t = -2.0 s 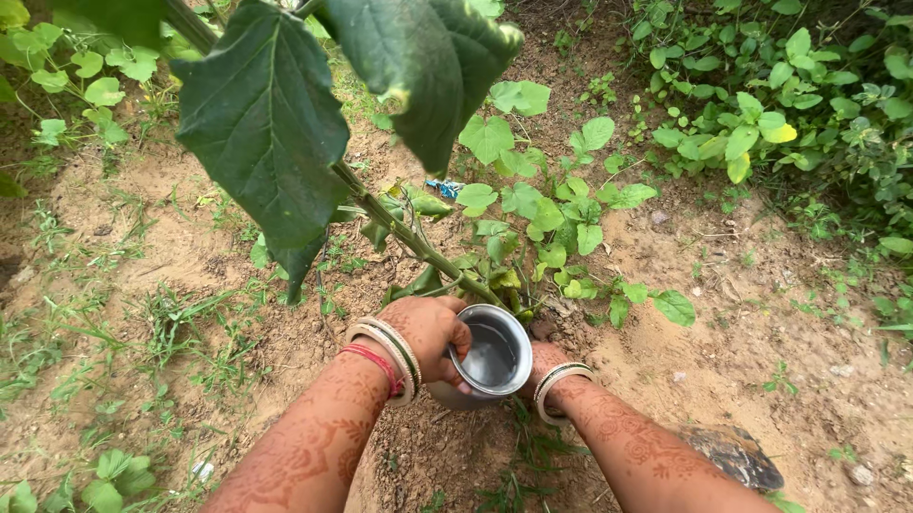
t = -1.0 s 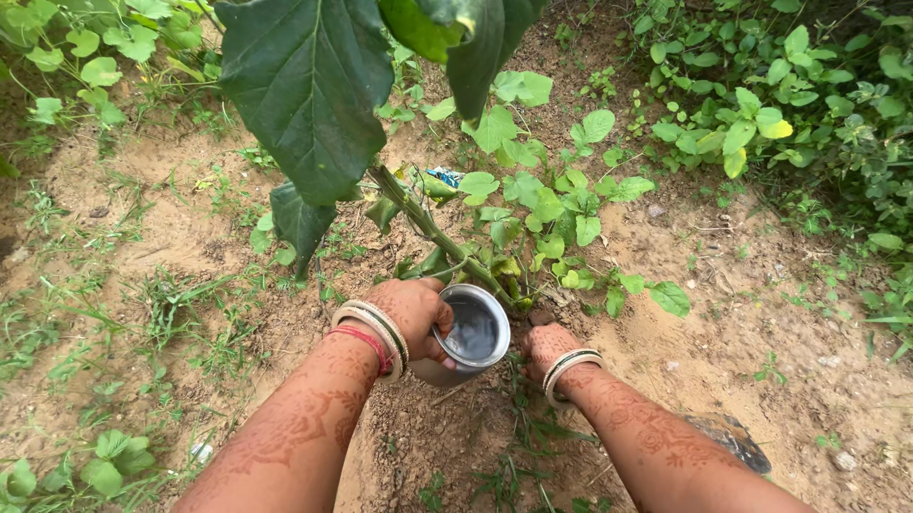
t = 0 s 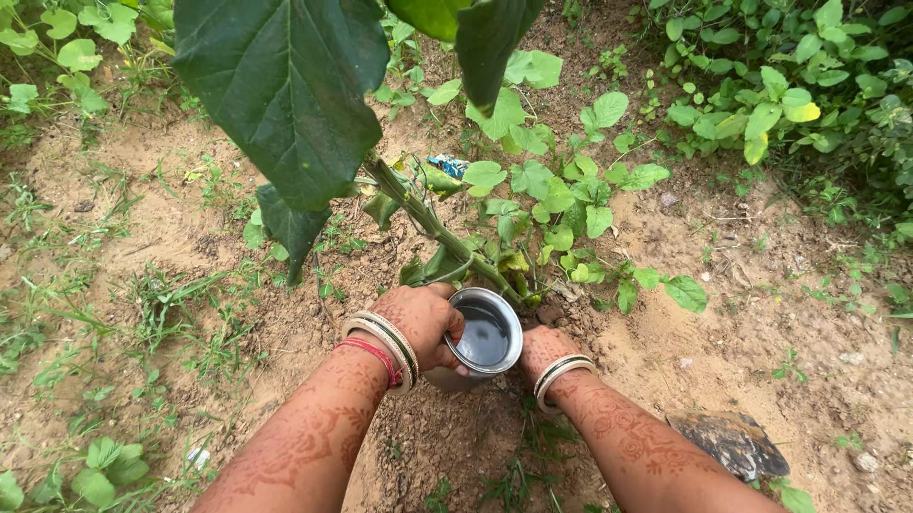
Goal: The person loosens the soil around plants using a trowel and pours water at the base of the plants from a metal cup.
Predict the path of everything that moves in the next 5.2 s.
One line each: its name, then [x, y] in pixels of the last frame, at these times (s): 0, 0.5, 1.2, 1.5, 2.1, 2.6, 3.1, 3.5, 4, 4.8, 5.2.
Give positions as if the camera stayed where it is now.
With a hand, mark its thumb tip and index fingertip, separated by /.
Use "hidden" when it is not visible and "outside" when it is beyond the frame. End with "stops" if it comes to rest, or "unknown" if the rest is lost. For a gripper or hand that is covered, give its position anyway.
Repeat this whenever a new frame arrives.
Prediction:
right hand: [526, 352]/[524, 354] [546, 374]/[540, 364] [522, 407]/[542, 387] [559, 409]/[550, 399] [564, 394]/[543, 401] [558, 371]/[544, 339] [508, 371]/[522, 351] [516, 368]/[513, 352] [515, 366]/[522, 349] [535, 370]/[535, 369] [601, 343]/[601, 332]

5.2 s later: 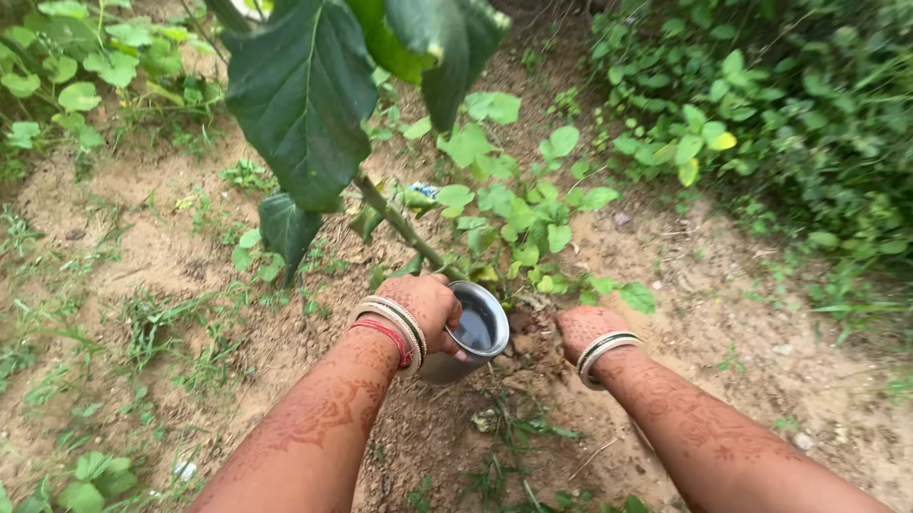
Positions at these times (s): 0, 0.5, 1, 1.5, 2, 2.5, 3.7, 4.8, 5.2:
small metal water pot: [465, 331] [507, 314] [545, 287] [597, 312] [560, 276] [617, 258] [634, 262] [657, 266] [651, 265]
small grass weed: [539, 304] [580, 340] [625, 380] stops
left hand: [458, 365]/[447, 329] [504, 351]/[484, 307] [569, 313]/[531, 282] [622, 341]/[588, 301] [582, 300]/[548, 272] [636, 287]/[599, 252] [636, 251]/[627, 238] [669, 244]/[657, 236] [658, 248]/[647, 237]
right hand: [571, 340]/[570, 331] [717, 318]/[688, 264] [711, 333]/[729, 290] [736, 327]/[733, 284] [680, 304]/[662, 255] [642, 277]/[639, 235] [600, 262]/[590, 253] [631, 265]/[616, 255] [625, 265]/[610, 258]

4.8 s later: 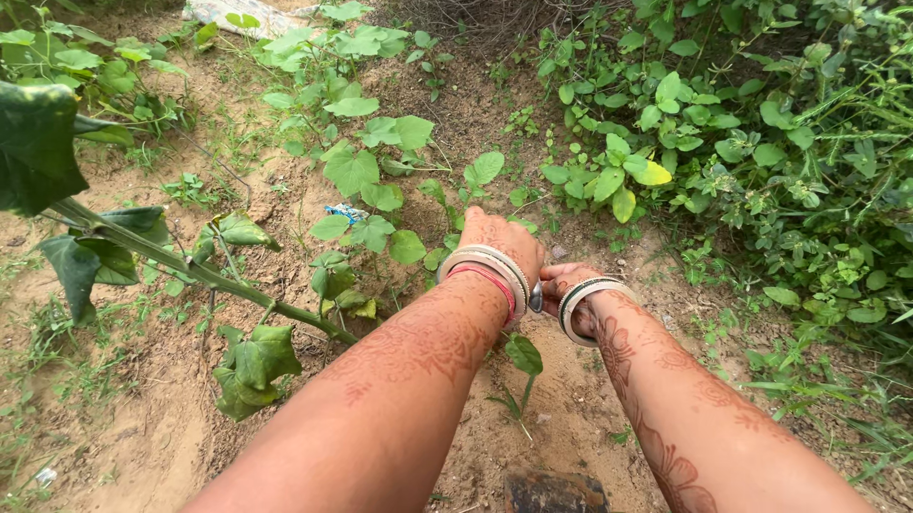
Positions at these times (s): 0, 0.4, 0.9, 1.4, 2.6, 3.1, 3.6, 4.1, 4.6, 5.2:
small metal water pot: [514, 296] [506, 295] [518, 302] [498, 299] [498, 289] [476, 296] [476, 304] [477, 306] [477, 301] [486, 295]
left hand: [524, 273]/[524, 261] [510, 276]/[511, 261] [564, 284]/[531, 272] [542, 291]/[531, 281] [495, 324]/[483, 286] [481, 325]/[456, 295] [482, 333]/[456, 302] [482, 336]/[457, 309] [481, 332]/[457, 303] [488, 330]/[465, 290]
right hand: [542, 288]/[530, 275] [537, 288]/[525, 277] [544, 297]/[530, 287] [539, 307]/[526, 298] [532, 336]/[515, 319] [521, 378]/[511, 351] [526, 380]/[503, 354] [509, 389]/[510, 345] [526, 366]/[514, 330] [516, 343]/[518, 320]

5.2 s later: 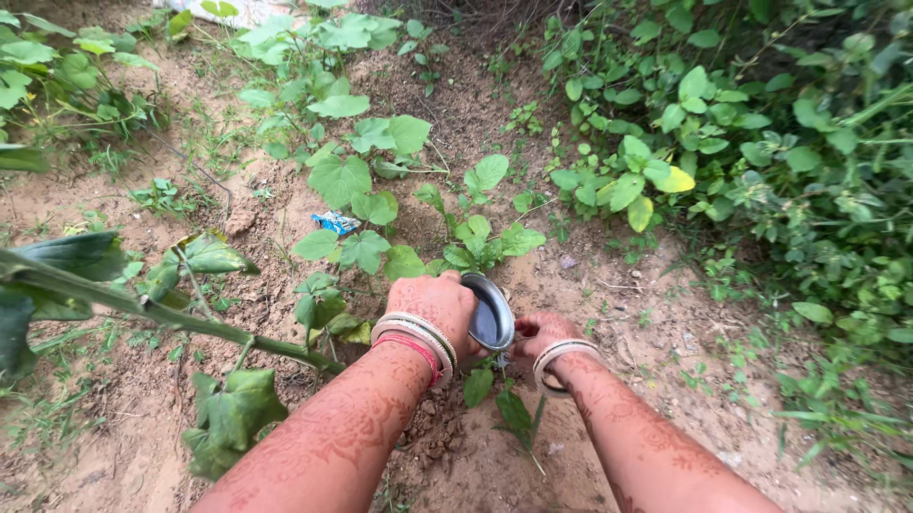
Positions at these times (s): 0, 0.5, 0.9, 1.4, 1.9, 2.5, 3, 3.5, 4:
small metal water pot: [478, 316] [483, 299] [488, 272] [487, 257] [519, 271] [556, 301] [523, 305] [462, 321] [453, 351]
left hand: [480, 357]/[455, 312] [479, 340]/[468, 290] [510, 276]/[506, 264] [511, 276]/[507, 257] [511, 310]/[501, 263] [548, 337]/[536, 289] [522, 339]/[504, 295] [464, 358]/[436, 312] [456, 383]/[436, 331]
right hand: [516, 356]/[518, 331] [533, 330]/[523, 304] [520, 299]/[509, 289] [515, 283]/[507, 273] [534, 306]/[536, 294] [579, 329]/[574, 314] [595, 307]/[590, 292] [541, 304]/[554, 272] [571, 391]/[593, 361]

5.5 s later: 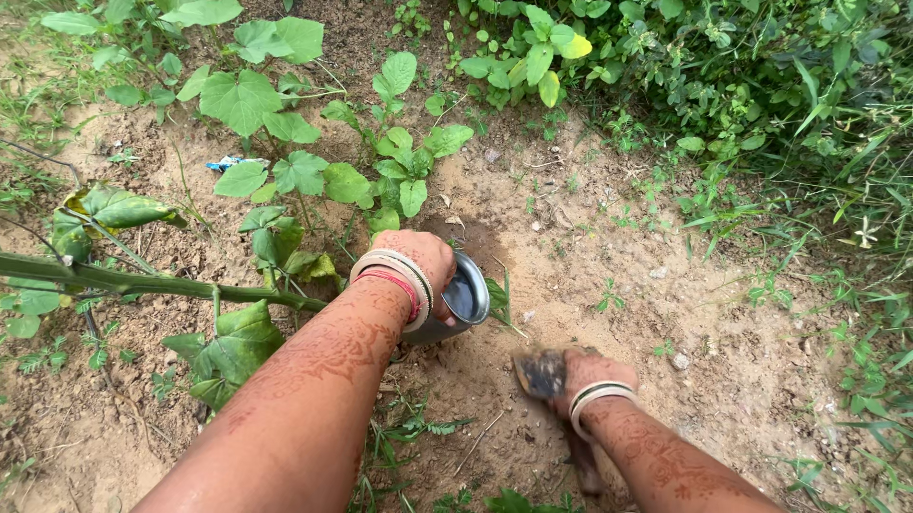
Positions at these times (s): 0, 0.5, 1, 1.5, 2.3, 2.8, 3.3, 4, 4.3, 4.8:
small metal water pot: [451, 298] [451, 293] [450, 290] [441, 281] [425, 192] [409, 184] [393, 129] [386, 167] [323, 180] [295, 198]
wooden-handled metal trowel: [556, 376] [558, 372] [559, 365] [554, 336] [554, 225] [582, 179] [534, 172] [442, 174] [404, 209] [396, 218]
left hand: [446, 329]/[432, 285] [446, 324]/[430, 281] [446, 323]/[424, 277] [438, 315]/[420, 266] [448, 221]/[403, 195] [435, 211]/[380, 186] [408, 175]/[370, 129] [400, 197]/[360, 160] [351, 209]/[289, 174] [325, 221]/[258, 196]
right hand: [564, 403]/[581, 361] [547, 399]/[588, 358] [552, 379]/[583, 376] [558, 333]/[575, 294] [588, 259]/[584, 224] [604, 187]/[610, 203] [531, 186]/[529, 198] [465, 200]/[465, 188] [429, 240]/[430, 234] [418, 251]/[427, 255]

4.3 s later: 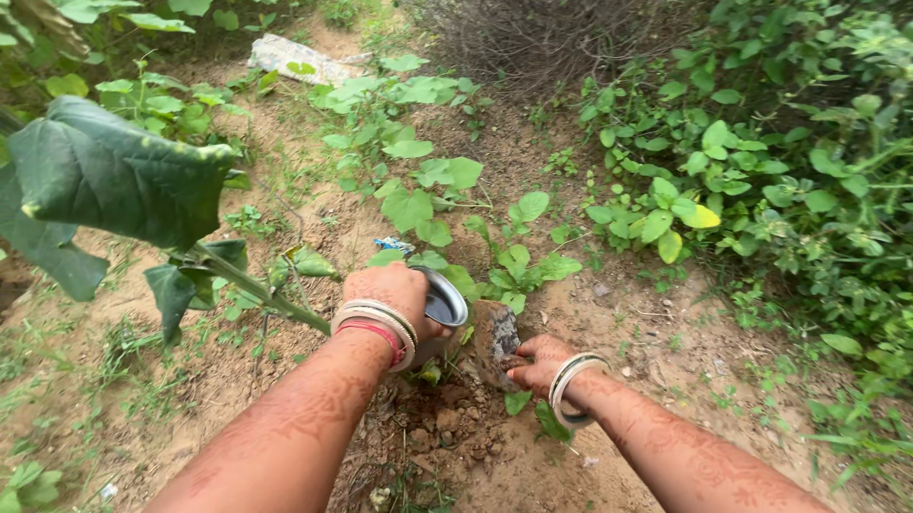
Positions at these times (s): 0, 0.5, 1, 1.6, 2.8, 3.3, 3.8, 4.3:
small metal water pot: [432, 309] [408, 317] [410, 336] [401, 354] [389, 366] [374, 371] [371, 387] [391, 393]
wooden-handled metal trowel: [495, 339] [486, 345] [490, 362] [493, 357] [492, 365] [483, 372] [442, 429] [449, 439]
left hand: [446, 339]/[410, 297] [423, 341]/[383, 307] [426, 360]/[383, 322] [420, 370]/[377, 337] [409, 382]/[370, 359] [394, 385]/[355, 349] [392, 401]/[355, 358] [412, 407]/[371, 368]
right hand: [509, 375]/[512, 368] [496, 381]/[504, 387] [489, 407]/[501, 394] [504, 387]/[504, 387] [486, 410]/[497, 411] [503, 404]/[506, 407] [514, 457]/[509, 449] [522, 447]/[498, 440]

